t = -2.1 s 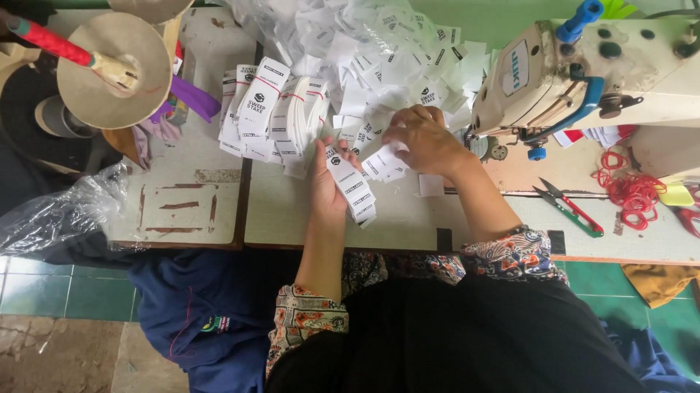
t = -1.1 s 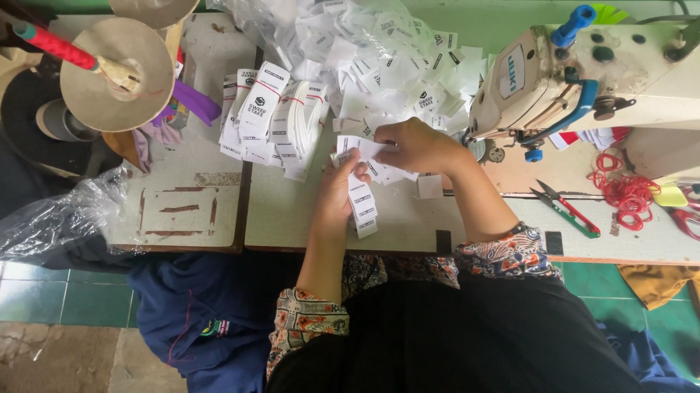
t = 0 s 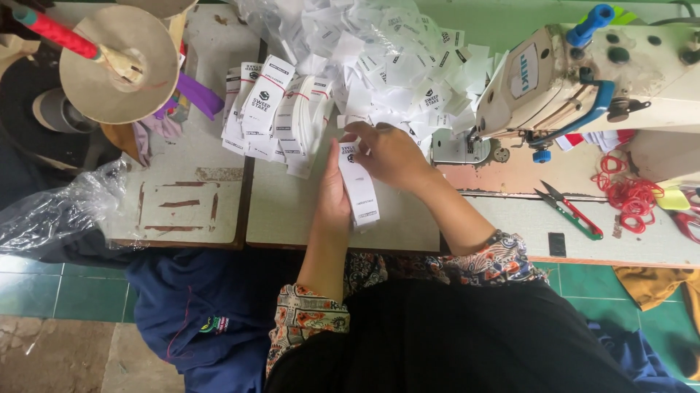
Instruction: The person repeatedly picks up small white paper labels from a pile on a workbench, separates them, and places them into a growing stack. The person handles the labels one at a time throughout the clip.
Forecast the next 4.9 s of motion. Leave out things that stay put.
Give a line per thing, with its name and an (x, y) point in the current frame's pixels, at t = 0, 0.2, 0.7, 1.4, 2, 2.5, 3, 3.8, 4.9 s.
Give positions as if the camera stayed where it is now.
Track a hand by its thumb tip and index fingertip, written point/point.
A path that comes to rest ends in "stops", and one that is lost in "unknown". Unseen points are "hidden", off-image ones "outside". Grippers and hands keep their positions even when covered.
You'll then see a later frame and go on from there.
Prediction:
white printed label: hidden hidden hidden (396, 154) (392, 159) (361, 184) (359, 182) hidden hidden
white printed label: hidden hidden hidden hidden hidden hidden (407, 122) (347, 175) (358, 190)
left hand: (334, 141)/(352, 134) (341, 140)/(349, 131) (325, 138)/(332, 130) (333, 145)/(337, 142) (324, 141)/(345, 137) (341, 135)/(354, 125) (337, 143)/(342, 128) (326, 141)/(325, 126) (334, 143)/(347, 145)
right hand: (358, 154)/(349, 134) (356, 146)/(352, 114) (364, 180)/(370, 153) (410, 151)/(402, 139) (401, 142)/(386, 138) (351, 147)/(343, 134) (413, 128)/(409, 123) (355, 182)/(351, 164) (412, 130)/(412, 129)

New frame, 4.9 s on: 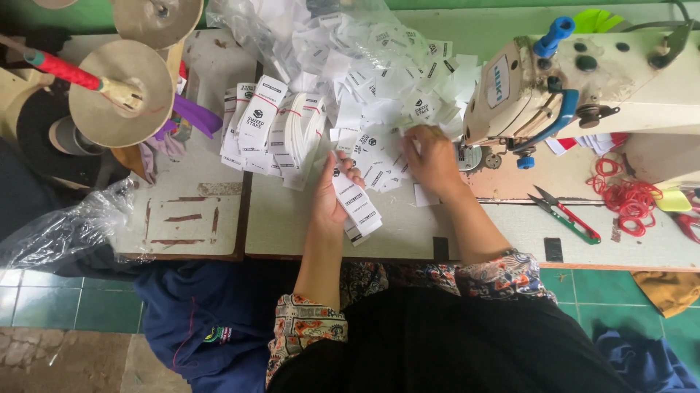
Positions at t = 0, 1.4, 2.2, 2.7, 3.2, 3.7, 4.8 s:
white printed label: (409, 148) (354, 173) (357, 193) (355, 190) (348, 191) (349, 188) hidden
white printed label: hidden hidden hidden (407, 148) (380, 169) (371, 161) (354, 191)
left hand: (329, 155)/(342, 156) (315, 155)/(345, 143) (345, 157)/(343, 142) (351, 165)/(346, 140) (338, 165)/(323, 139) (315, 150)/(331, 142) (330, 153)/(330, 146)
right hand: (404, 140)/(404, 138) (368, 192)/(364, 194) (417, 149)/(416, 139) (402, 150)/(403, 136) (379, 181)/(388, 171) (369, 153)/(366, 145) (394, 156)/(405, 145)

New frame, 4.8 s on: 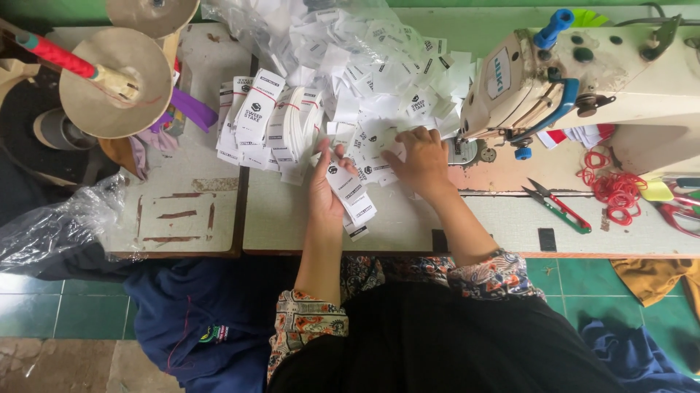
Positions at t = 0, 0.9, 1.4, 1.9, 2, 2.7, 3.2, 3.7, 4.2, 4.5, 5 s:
white printed label: (392, 151) (380, 138) (342, 180) (344, 181) (343, 182) (345, 187) hidden hidden hidden hidden hidden
white printed label: hidden hidden hidden hidden hidden (375, 144) (375, 144) (377, 142) (376, 145) (374, 141) (343, 177)
left hand: (324, 150)/(324, 143) (318, 148)/(330, 144) (298, 150)/(324, 141) (316, 146)/(326, 139) (314, 148)/(323, 140) (314, 148)/(325, 142) (316, 149)/(328, 143) (315, 149)/(329, 143) (317, 149)/(330, 144) (321, 148)/(335, 144) (311, 146)/(338, 144)
right hand: (388, 153)/(400, 142) (379, 154)/(385, 131) (346, 178)/(344, 175) (342, 185)/(350, 160) (344, 185)/(347, 161) (398, 151)/(385, 140) (386, 154)/(382, 150) (385, 148)/(382, 143) (386, 141)/(381, 139) (375, 139)/(373, 138) (363, 188)/(349, 186)

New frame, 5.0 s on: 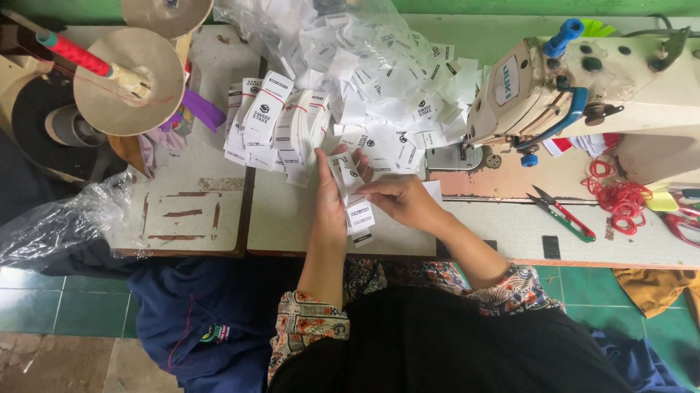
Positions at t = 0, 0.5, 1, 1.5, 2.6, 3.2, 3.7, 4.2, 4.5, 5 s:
white printed label: hidden hidden (390, 144) (393, 146) (346, 182) (353, 189) hidden hidden hidden hidden
white printed label: hidden hidden hidden hidden (385, 168) (385, 168) (383, 168) (350, 159) (348, 183) (351, 187)
left hand: (318, 150)/(344, 149) (320, 152)/(342, 146) (336, 154)/(335, 146) (323, 153)/(333, 151) (308, 152)/(334, 145) (329, 151)/(332, 142) (329, 151)/(334, 141) (301, 149)/(335, 138) (306, 151)/(334, 141) (324, 149)/(330, 144)
right hand: (369, 193)/(356, 191) (366, 188)/(347, 186) (410, 153)/(402, 140) (396, 159)/(402, 146) (361, 200)/(355, 184) (388, 164)/(405, 169) (379, 166)/(393, 166) (364, 178)/(362, 152) (362, 196)/(369, 160) (358, 184)/(363, 161)

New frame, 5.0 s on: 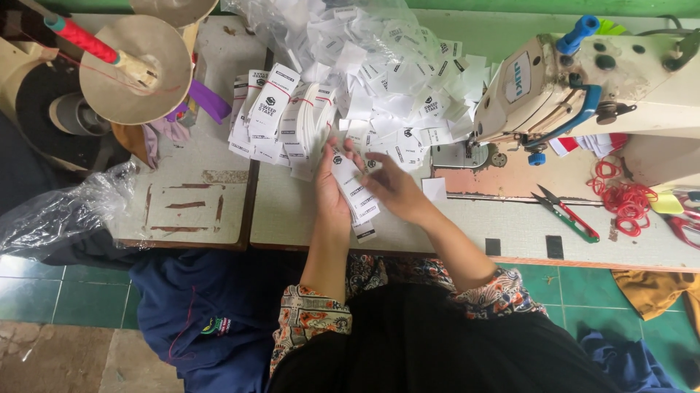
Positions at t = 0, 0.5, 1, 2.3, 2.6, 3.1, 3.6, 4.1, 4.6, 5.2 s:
stack of white printed labels: (354, 189) (357, 191) (352, 191) (354, 189) (350, 193) (350, 189) (352, 192) (363, 200) (365, 202) (353, 190)
white printed label: hidden (389, 161) (387, 162) (353, 184) hidden hidden hidden hidden hidden hidden
white printed label: hidden hidden hidden hidden (380, 160) (377, 157) (386, 135) (364, 139) (383, 155) (364, 166)
left hand: (327, 145)/(333, 140) (335, 148)/(331, 132) (325, 147)/(342, 140) (325, 145)/(336, 139) (320, 149)/(330, 142) (316, 149)/(328, 142) (320, 147)/(334, 145) (372, 157)/(362, 147) (368, 154)/(366, 142) (311, 147)/(333, 133)
right hand: (361, 180)/(367, 158) (408, 147)/(400, 137) (401, 165)/(396, 151) (376, 160)/(366, 153) (393, 149)/(387, 139) (390, 161)/(384, 151) (388, 127)/(384, 134) (364, 131)/(367, 125) (413, 145)/(390, 132) (371, 190)/(365, 169)

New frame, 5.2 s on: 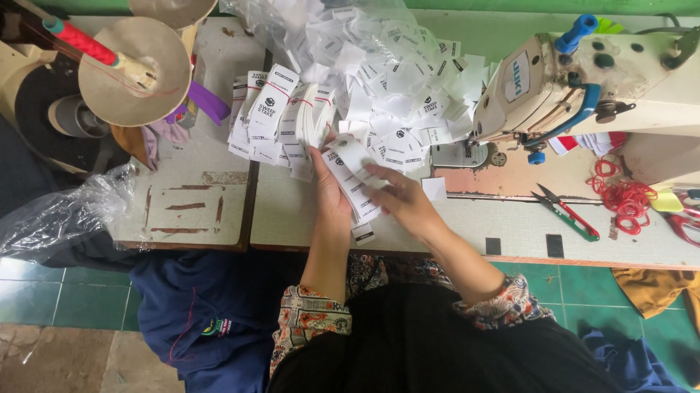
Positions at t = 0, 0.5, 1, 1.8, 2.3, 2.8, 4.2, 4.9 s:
white printed label: (363, 167) (353, 185) (355, 190) hidden hidden hidden hidden hidden
white printed label: hidden (397, 142) (397, 142) (350, 174) (355, 184) hidden hidden hidden
white printed label: hidden hidden hidden hidden hidden (401, 142) (356, 186) (355, 187)
left hand: (309, 148)/(331, 134) (326, 144)/(330, 136) (330, 147)/(334, 140) (304, 150)/(333, 137) (329, 146)/(331, 139) (322, 148)/(335, 145) (330, 147)/(334, 141) (324, 148)/(337, 145)
right hand: (369, 191)/(364, 170) (370, 210)/(357, 195) (388, 154)/(417, 150) (359, 173)/(361, 144) (362, 165)/(368, 147) (404, 153)/(398, 142) (377, 157)/(380, 150) (405, 151)/(423, 129)

